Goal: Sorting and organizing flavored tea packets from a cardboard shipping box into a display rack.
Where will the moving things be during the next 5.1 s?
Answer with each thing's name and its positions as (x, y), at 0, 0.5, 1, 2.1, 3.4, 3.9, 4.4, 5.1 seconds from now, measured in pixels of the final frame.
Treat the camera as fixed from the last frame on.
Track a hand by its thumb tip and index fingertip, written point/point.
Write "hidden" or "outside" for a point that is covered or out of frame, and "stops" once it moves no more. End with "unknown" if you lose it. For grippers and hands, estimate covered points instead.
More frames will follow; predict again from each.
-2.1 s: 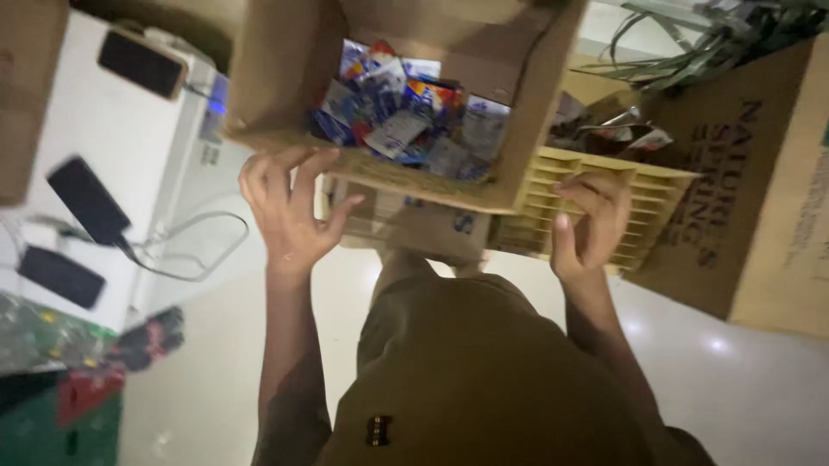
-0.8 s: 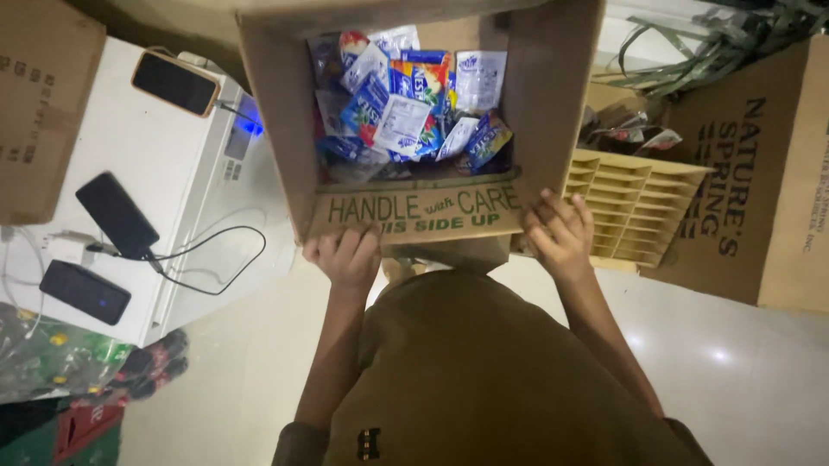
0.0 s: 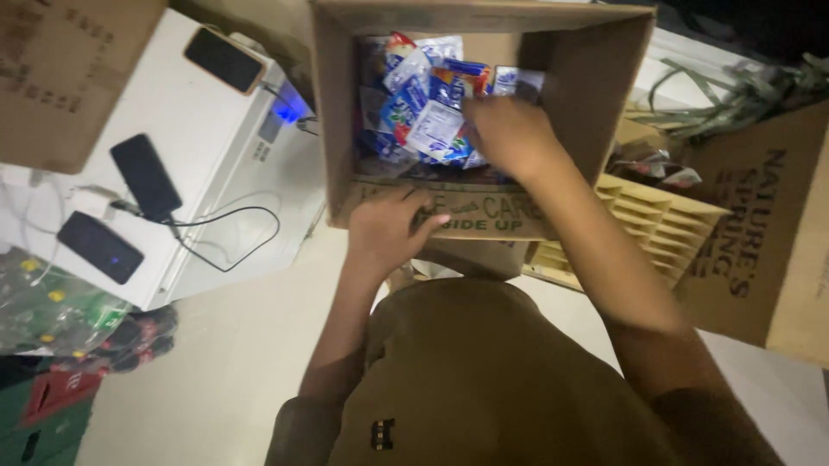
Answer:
open cardboard shipping box: (466, 114) (427, 104) (431, 87) (531, 143) (531, 143) (458, 165) (401, 110) (391, 115)
Nestea apple packets, small stack: (460, 84) (386, 100) (397, 155) (654, 272) (776, 328) stops
left hand: (447, 219)/(426, 204) (375, 178)/(334, 128) (381, 164)/(375, 156) (661, 277)/(671, 249) (709, 361)/(744, 339) (419, 218)/(414, 200) (441, 194)/(445, 177) (408, 190)/(397, 159)
right hand: (467, 133)/(474, 121) (410, 93)/(402, 87) (388, 60)/(373, 44) (730, 303)/(733, 295) (748, 297)/(763, 275) (503, 174)/(481, 155) (449, 209)/(458, 179) (535, 184)/(531, 162)

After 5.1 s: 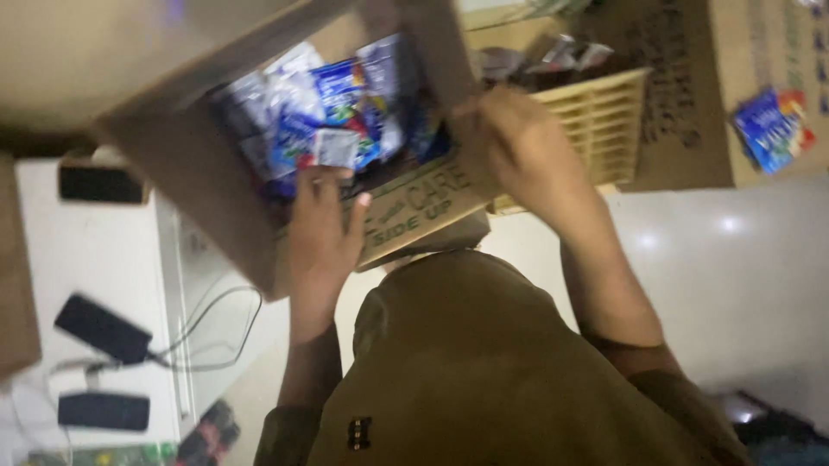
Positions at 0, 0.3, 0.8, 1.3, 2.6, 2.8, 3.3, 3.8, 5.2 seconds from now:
open cardboard shipping box: (311, 136) (345, 141) (342, 149) (337, 146) (366, 121) (367, 121) (372, 127) (361, 125) (313, 136)
Nestea apple packets, thicker stack: hidden (361, 93) (382, 132) (360, 116) hidden hidden hidden (327, 142) (490, 188)
left hand: (364, 195)/(341, 172) (383, 220)/(365, 207) (326, 209)/(277, 192) (305, 237)/(313, 219) (331, 246)/(315, 241) (331, 246)/(314, 238) (333, 247)/(319, 241) (318, 250)/(304, 248) (518, 239)/(505, 199)
right hand: (472, 136)/(458, 117) (398, 120)/(366, 91) (347, 136)/(339, 123) (334, 126)/(319, 112) (352, 128)/(334, 102) (373, 91)/(369, 76) (295, 200)/(266, 176) (295, 147)/(283, 124) (529, 228)/(549, 173)

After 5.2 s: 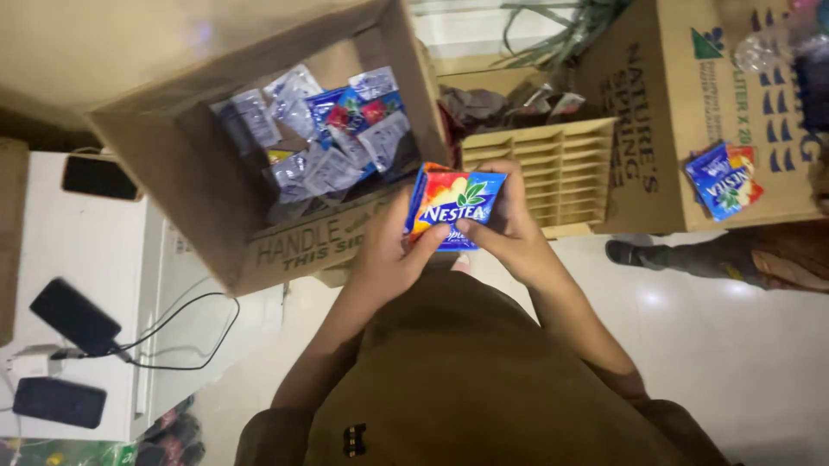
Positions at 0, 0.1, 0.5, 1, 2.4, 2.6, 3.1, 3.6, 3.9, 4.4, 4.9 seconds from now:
open cardboard shipping box: (291, 142) (291, 142) (291, 142) (291, 142) (291, 142) (291, 142) (291, 142) (291, 142) (291, 142) (291, 142) (350, 162)
Nestea apple packets, thicker stack: (456, 207) (469, 215) (493, 209) (514, 207) (712, 202) (704, 203) (689, 205) stops
left hand: (445, 227)/(434, 191) (465, 228)/(455, 196) (509, 225)/(493, 199) (563, 240)/(539, 208) (758, 235)/outside (754, 251)/(826, 196) (641, 281)/(670, 243) (561, 293)/(585, 263) (541, 309)/(560, 279) (487, 341)/(496, 318) (349, 291)/(345, 274)
right hand: (462, 223)/(478, 172) (481, 229)/(507, 176) (527, 246)/(540, 197) (595, 235)/(599, 206) (785, 223)/outside (779, 243)/outside (663, 276)/(700, 265) (575, 284)/(606, 274) (545, 280)/(570, 270) (498, 289)/(509, 282) (429, 260)/(420, 247)

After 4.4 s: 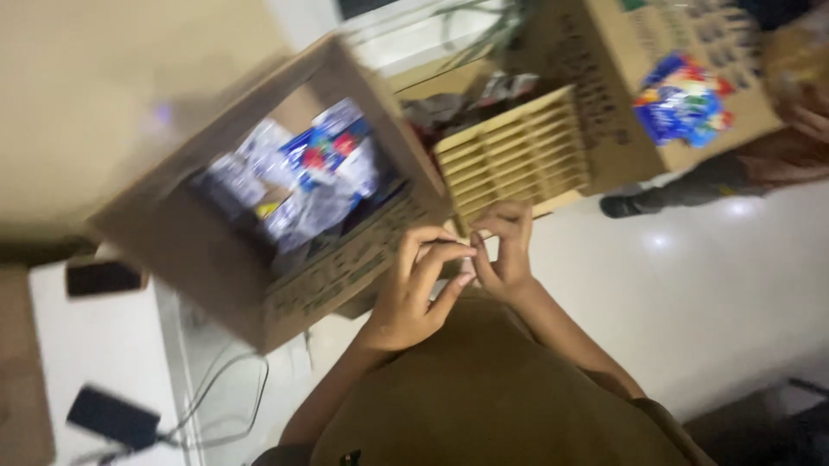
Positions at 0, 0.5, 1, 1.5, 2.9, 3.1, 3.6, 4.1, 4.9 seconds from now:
open cardboard shipping box: (278, 194) (256, 194) (191, 189) (184, 183) (62, 209) (62, 209) (62, 209) (144, 203) (262, 199)
Nestea lemon packet: hidden hidden hidden hidden hidden hidden hidden (257, 185) (231, 190)
Nestea cranberry packet: (315, 153) (315, 153) (315, 153) (315, 153) (252, 201) (262, 208) (207, 214) (123, 254) (178, 249)
left hand: (465, 276)/(464, 250) (337, 276)/(330, 262) (327, 261)/(323, 240) (337, 256)/(327, 233) (268, 242)/(233, 227) (271, 241)/(257, 234) (218, 228)/(188, 212) (158, 278)/(125, 262) (201, 272)/(176, 247)
right hand: (475, 233)/(477, 220) (402, 227)/(388, 217) (350, 237)/(341, 228) (344, 191)/(339, 184) (274, 186)/(258, 164) (272, 191)/(265, 179) (254, 164)/(254, 162) (295, 183)/(297, 142) (277, 165)/(250, 154)

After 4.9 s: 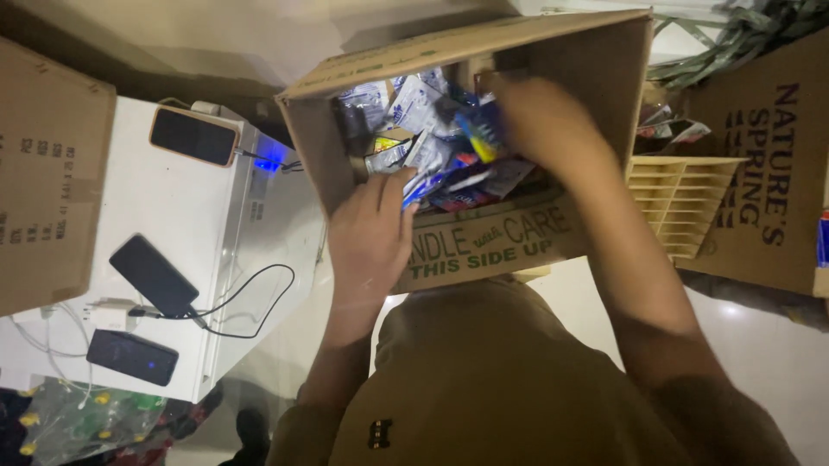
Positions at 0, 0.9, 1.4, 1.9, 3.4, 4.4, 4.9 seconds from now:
open cardboard shipping box: (466, 142) (390, 110) (390, 110) (390, 110) (390, 110) (543, 137) (571, 137)
Nestea apple packets, thicker stack: (824, 241) (824, 241) (824, 241) outside outside hidden hidden
Nestea lemon packet: (479, 132) (674, 281) outside outside outside hidden hidden
left hand: (414, 206)/(411, 170) (580, 256)/(577, 236) (801, 281)/(807, 258) outside (541, 275)/(539, 266) (415, 253)/(409, 240) (454, 246)/(448, 239)
right hand: (513, 120)/(486, 89) (613, 277)/(638, 268) (817, 304)/outside outside (740, 242)/(748, 235) (420, 160)/(414, 156) (440, 148)/(438, 133)

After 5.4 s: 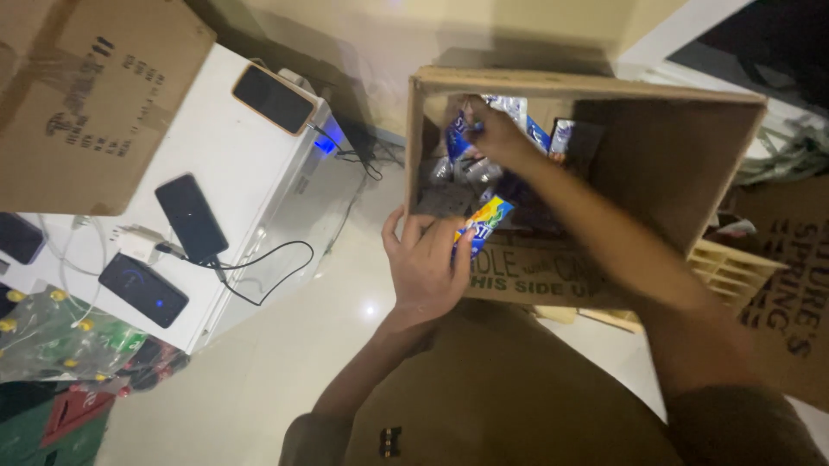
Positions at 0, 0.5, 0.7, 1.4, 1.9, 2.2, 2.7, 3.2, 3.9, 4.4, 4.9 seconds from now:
open cardboard shipping box: (570, 181) (546, 181) (555, 179) (562, 181) (558, 171) (557, 172) (565, 178) (570, 184) (525, 193) stops
Nestea lemon packet: (483, 225) (494, 244) (495, 242) (500, 231) (502, 228) (502, 227) (510, 232) (512, 242) (583, 288) (786, 377) hidden
Nestea apple packet: (460, 133) (497, 201) (505, 217) (508, 208) (507, 206) (508, 206) (515, 211) (525, 213) (595, 227) (788, 317) (816, 326)
bunch of white-backed Nestea packets: hidden hidden hidden hidden (542, 159) (547, 154) (557, 143) (606, 209) (760, 334) outside outside
left hand: (469, 234)/(461, 224) (469, 236)/(463, 231) (467, 242)/(467, 236) (476, 233)/(475, 227) (477, 230)/(476, 226) (480, 230)/(478, 227) (488, 234)/(484, 230) (488, 241)/(483, 238) (570, 277)/(561, 233) (770, 360)/(773, 317) (813, 395)/(777, 333)
right hand: (462, 131)/(467, 117) (514, 223)/(493, 180) (528, 191)/(512, 165) (522, 160)/(499, 143) (529, 139)/(525, 101) (528, 174)/(527, 100) (535, 165)/(522, 146) (619, 214)/(608, 199) (764, 337)/(795, 337) outside outside

